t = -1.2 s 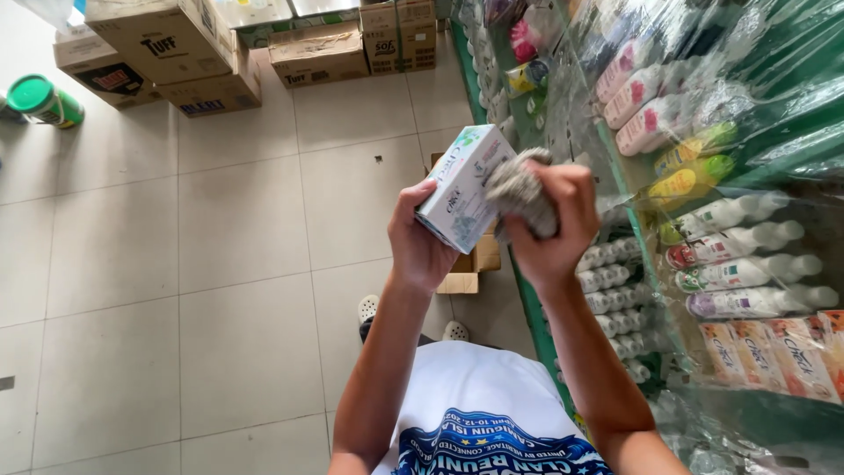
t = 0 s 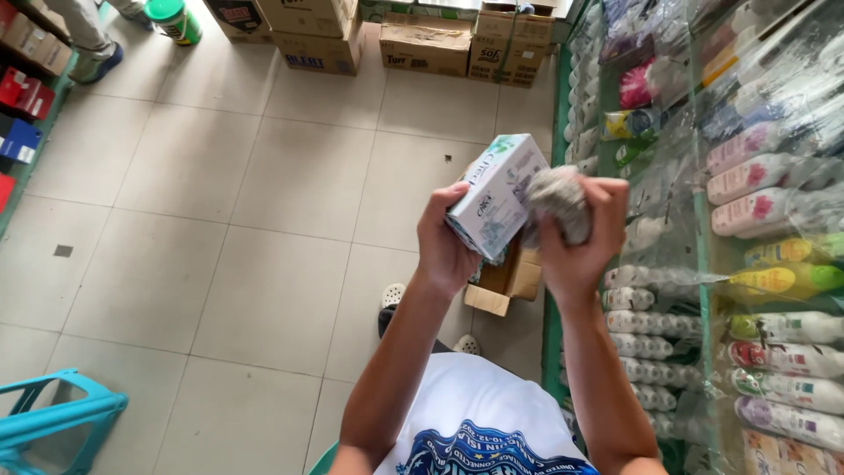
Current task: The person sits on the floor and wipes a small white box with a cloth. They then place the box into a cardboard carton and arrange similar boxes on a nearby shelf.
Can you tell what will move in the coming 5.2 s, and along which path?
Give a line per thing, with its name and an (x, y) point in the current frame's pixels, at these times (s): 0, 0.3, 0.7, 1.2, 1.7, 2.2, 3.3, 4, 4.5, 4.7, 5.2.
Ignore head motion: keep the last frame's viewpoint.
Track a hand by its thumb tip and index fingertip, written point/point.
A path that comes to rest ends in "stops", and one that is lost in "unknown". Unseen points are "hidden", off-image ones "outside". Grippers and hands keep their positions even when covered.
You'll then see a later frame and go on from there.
small white and green box: (497, 198) (512, 191) (524, 202) (530, 182) (525, 210) (517, 200) (477, 171) (592, 182) (564, 214) (600, 193) (597, 190)
gray cleaning cloth: (558, 205) (540, 235) (576, 209) (523, 227) (573, 194) (552, 219) (493, 235) (548, 242) (604, 228) (542, 254) (540, 252)
left hand: (459, 182)/(484, 177) (474, 175)/(503, 167) (506, 185)/(533, 161) (501, 188)/(515, 160) (512, 197)/(540, 155) (504, 195)/(534, 154) (442, 180)/(455, 142) (546, 185)/(578, 156) (554, 202)/(588, 169) (546, 196)/(577, 188) (552, 193)/(588, 170)
right hand: (543, 205)/(569, 182) (520, 248)/(544, 209) (558, 205)/(587, 178) (513, 231)/(534, 203) (559, 199)/(581, 170) (550, 216)/(557, 183) (486, 225)/(482, 199) (544, 247)/(547, 212) (599, 239)/(607, 191) (537, 284)/(544, 226) (538, 281)/(535, 231)

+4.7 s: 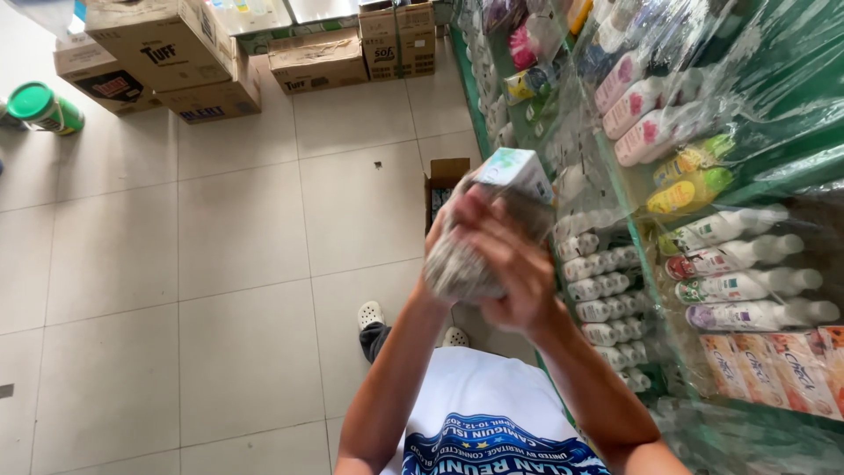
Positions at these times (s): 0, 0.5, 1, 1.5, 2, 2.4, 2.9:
small white and green box: (506, 182) (499, 182) (468, 182) (475, 184) (468, 180) (477, 192) (480, 200)
gray cleaning cloth: (464, 261) (462, 260) (465, 259) (475, 265) (469, 282) (485, 274) (500, 248)
left hand: (460, 200)/(484, 184) (460, 198)/(486, 166) (423, 176)/(449, 156) (432, 176)/(454, 152) (415, 167)/(444, 162) (432, 185)/(450, 158) (446, 194)/(467, 170)
right hand: (467, 293)/(460, 233) (467, 289)/(452, 241) (481, 275)/(465, 235) (487, 286)/(475, 235) (483, 297)/(464, 256) (502, 289)/(500, 239) (503, 256)/(502, 201)

